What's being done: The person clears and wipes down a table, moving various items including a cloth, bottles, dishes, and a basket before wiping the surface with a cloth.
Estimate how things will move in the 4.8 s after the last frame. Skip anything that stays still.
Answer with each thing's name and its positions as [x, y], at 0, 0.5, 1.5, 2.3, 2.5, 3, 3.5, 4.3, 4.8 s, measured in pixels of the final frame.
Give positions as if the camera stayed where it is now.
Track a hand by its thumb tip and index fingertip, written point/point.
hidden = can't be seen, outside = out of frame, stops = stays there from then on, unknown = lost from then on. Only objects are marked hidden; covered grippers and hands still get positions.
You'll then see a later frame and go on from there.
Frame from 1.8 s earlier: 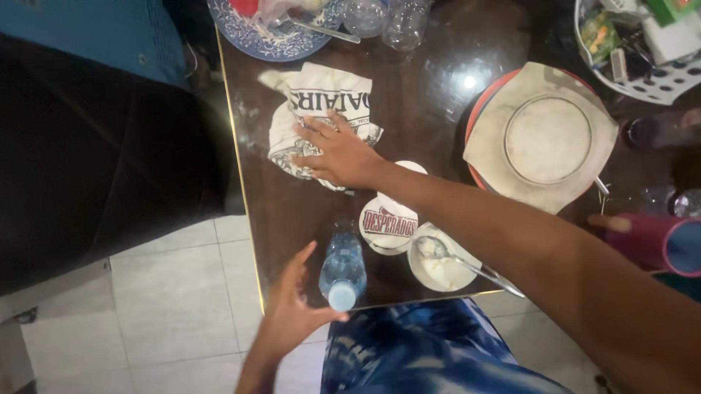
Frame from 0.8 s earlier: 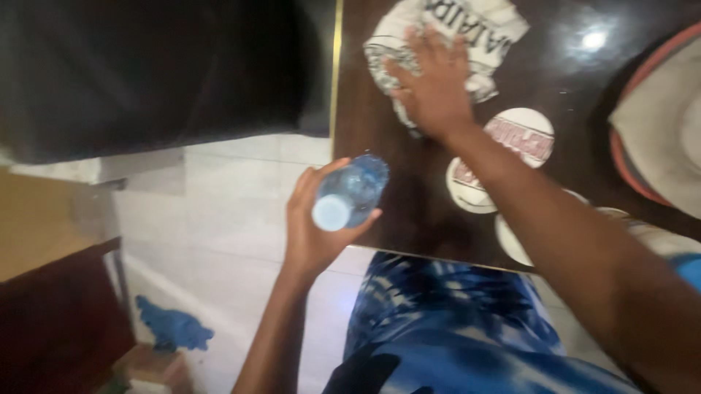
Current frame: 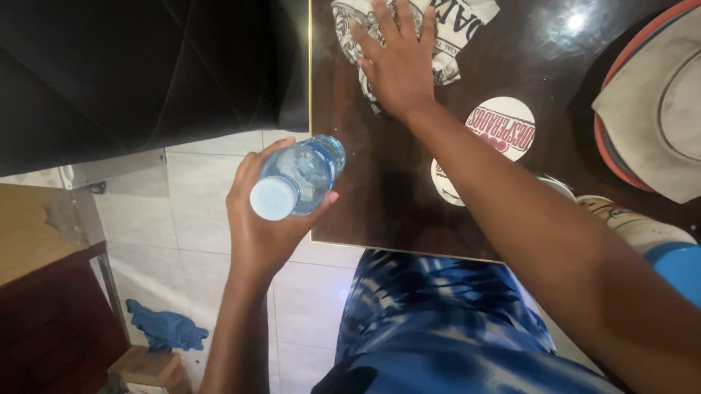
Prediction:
white cloth with black print: [405, 38] [401, 71] [393, 86] [376, 147] [364, 170] [387, 108] [396, 104] [410, 79] [393, 164]
blue water bottle with pale cap: [298, 177] [301, 176] [304, 182] [307, 189] [307, 189] [282, 177] outside outside outside
round Desperados coaster: [501, 128] [501, 128] [501, 128] [501, 128] [501, 128] [501, 128] [501, 128] [501, 128] [515, 121]
left hand: [336, 195]/[293, 143] [339, 195]/[298, 140] [339, 204]/[302, 148] [344, 210]/[304, 151] [345, 210]/[302, 152] [325, 196]/[283, 141] [396, 11]/outside [386, 4]/outside [437, 212]/[440, 202]
right hand: [361, 59]/[352, 25] [354, 111]/[345, 78] [349, 136]/[339, 105] [344, 196]/[339, 171] [346, 223]/[346, 218] [365, 166]/[349, 155] [370, 154]/[347, 128] [368, 134]/[348, 103] [542, 115]/[545, 89]

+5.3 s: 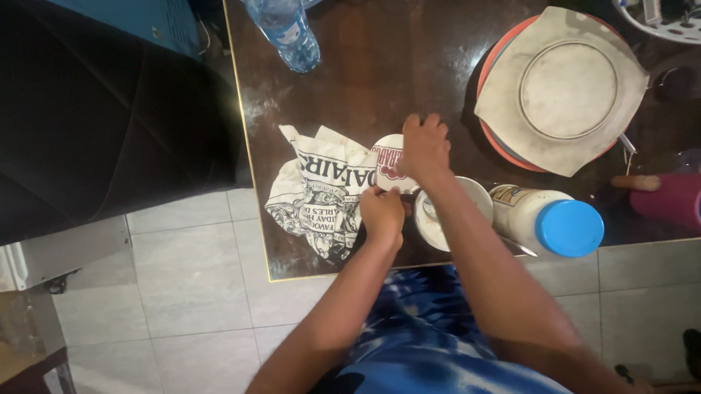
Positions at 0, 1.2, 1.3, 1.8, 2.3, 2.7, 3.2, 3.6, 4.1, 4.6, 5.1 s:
round Desperados coaster: [394, 161] [366, 91] [355, 86] [326, 62] [318, 66] stops
white jar with blue lid: [545, 219] [545, 219] [545, 219] [545, 219] [545, 219] [545, 219] [514, 228] [514, 228] [530, 221] [541, 221] [479, 62]
left hand: [396, 190]/[396, 187] [348, 100]/[334, 94] [338, 102]/[327, 94] [312, 120]/[308, 113] [305, 106]/[316, 120] [284, 113]/[297, 121] [287, 116]/[298, 123] [347, 120]/[349, 120] [490, 252]/[521, 185] [527, 253]/[549, 181] [479, 114]/[447, 27]
right hand: [393, 172]/[412, 126] [374, 103]/[385, 78] [363, 100]/[377, 75] [345, 81]/[358, 63] [407, 162]/[411, 135] [498, 279]/[489, 199] [542, 271]/[523, 208] [526, 277]/[522, 198] [547, 269]/[540, 199] [547, 258]/[560, 195] [494, 99]/[521, 37]

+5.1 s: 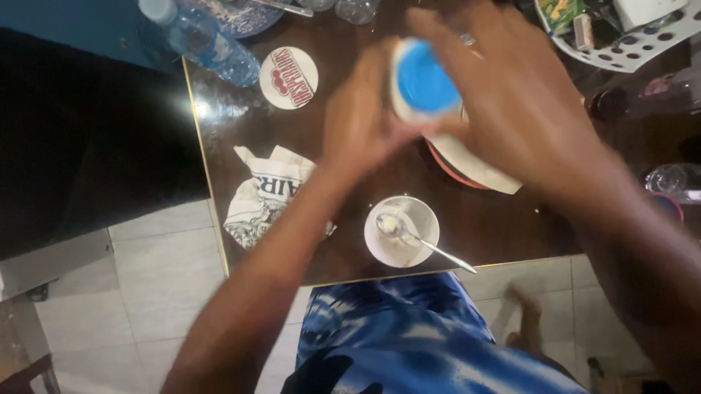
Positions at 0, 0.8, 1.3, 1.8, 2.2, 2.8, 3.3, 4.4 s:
white cloth with black print: [274, 197] [274, 197] [274, 197] [274, 197] [274, 197] [274, 197] [274, 197] [275, 265]
white jar with blue lid: [423, 82] [351, 22] [321, 16] [318, 5] stops
white bowl with spoon: [402, 231] [402, 231] [402, 231] [402, 231] [384, 227] [305, 111] [283, 73] [283, 73]
left hand: [425, 132]/[391, 48] [376, 45]/outside [356, 44]/outside [342, 224]/[351, 234] [336, 210]/[354, 223] [233, 95]/[261, 103] [222, 111]/[248, 112] [232, 165]/[232, 149]
right hand: [433, 120]/[454, 63] [376, 28]/outside outside/[371, 4] [436, 207]/[440, 221] [415, 209]/[405, 209] [342, 103]/[343, 110] [353, 112]/[348, 105] [274, 309]/[259, 287]

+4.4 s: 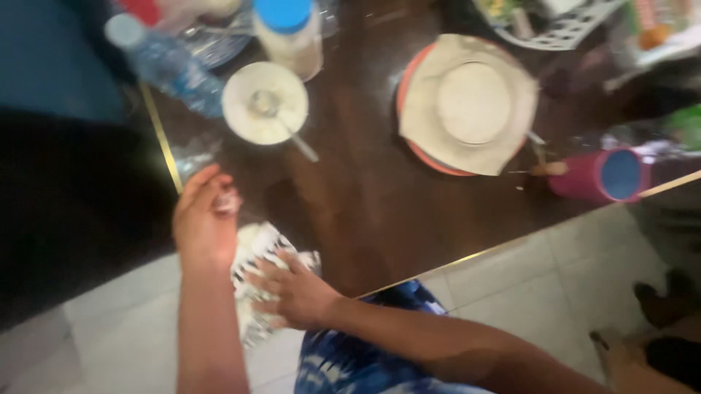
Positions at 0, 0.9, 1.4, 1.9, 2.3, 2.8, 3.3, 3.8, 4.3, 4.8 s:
white cloth with black print: [268, 276] [394, 152] [394, 152] [394, 152] [394, 152] [394, 152] [394, 152] [394, 152] [394, 152] [351, 263]
white perforated basket with small items: [548, 20] [548, 20] [548, 20] outside outside outside [400, 94] [236, 307] [258, 270] [236, 274]
crumpled pink wrapper: [226, 201] [434, 64] outside outside outside outside [348, 111] [204, 347] [218, 299] [198, 301]
left hand: [215, 182]/[212, 168] [452, 55]/[446, 43] outside outside outside outside [319, 147]/[319, 131] [181, 370]/[188, 354] [192, 316]/[199, 306] [172, 326]/[180, 314]
right hand: [274, 327]/[256, 308] [545, 172]/[541, 152] outside outside outside outside [538, 78]/[530, 56] [322, 282]/[324, 269] [311, 273]/[310, 257] [340, 304]/[339, 272]

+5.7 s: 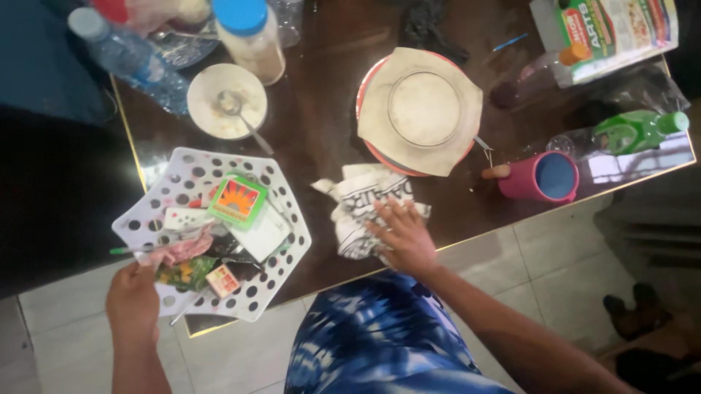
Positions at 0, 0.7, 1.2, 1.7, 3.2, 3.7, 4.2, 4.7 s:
white cloth with black print: [370, 210] [419, 205] [540, 72] [461, 51] [464, 86] [439, 83] [457, 49] [421, 39]
stack of beige and orange plates: [419, 111] [419, 111] [419, 111] [424, 113] [346, 214] [358, 180] stops
small black plastic bag: [429, 27] [429, 27] [429, 27] [429, 27] [429, 27] [429, 27] [337, 84] [310, 111]
left hand: [155, 263]/[156, 270] [241, 195]/[224, 180] [363, 131]/[342, 133] [406, 125]/[387, 133] [327, 256]/[321, 259] [368, 103]/[356, 77] [350, 63]/[338, 66] [311, 52]/[298, 47]
right hand: [375, 247]/[367, 221] [413, 246]/[402, 227] [540, 126]/[569, 83] [456, 62]/[471, 41] [442, 108]/[454, 76] [416, 119]/[419, 90] [416, 76]/[436, 53] [395, 70]/[404, 48]

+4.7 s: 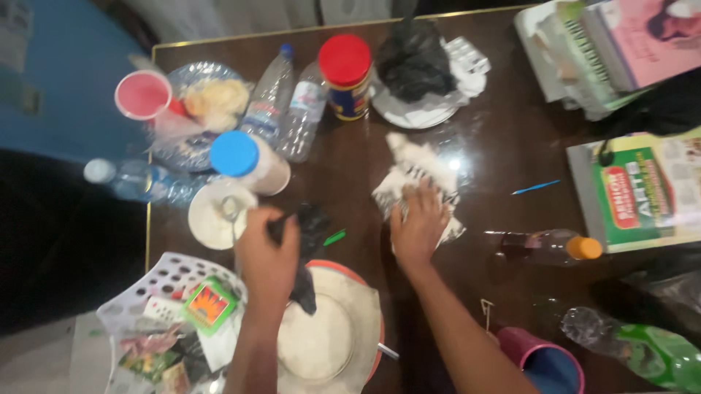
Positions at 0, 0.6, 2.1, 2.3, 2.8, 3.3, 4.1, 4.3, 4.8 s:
white cloth with black print: [418, 192] [426, 195] [427, 189] [416, 209] [449, 213] [467, 230] [395, 219] [446, 224] [466, 247]
small black plastic bag: [302, 243] hidden [178, 340] [204, 359] stops
bottle with orange cap: [550, 246] [550, 246] [550, 246] [550, 246] [593, 240] [445, 177] [336, 138] [330, 138] [338, 171]
left hand: [293, 220]/[281, 214] [346, 225]/[349, 224] [217, 347]/[214, 339] [343, 292]/[344, 281] [592, 251]/[609, 237] [457, 207]/[450, 197] [334, 137]/[327, 128] [349, 157]/[331, 137] [474, 348]/[483, 328]
right hand: [395, 207]/[407, 189] [394, 204]/[409, 185] [406, 198]/[410, 178] [401, 236]/[400, 217] [423, 234]/[431, 213] [419, 229]/[427, 210] [378, 247]/[382, 224] [414, 242]/[420, 221] outside

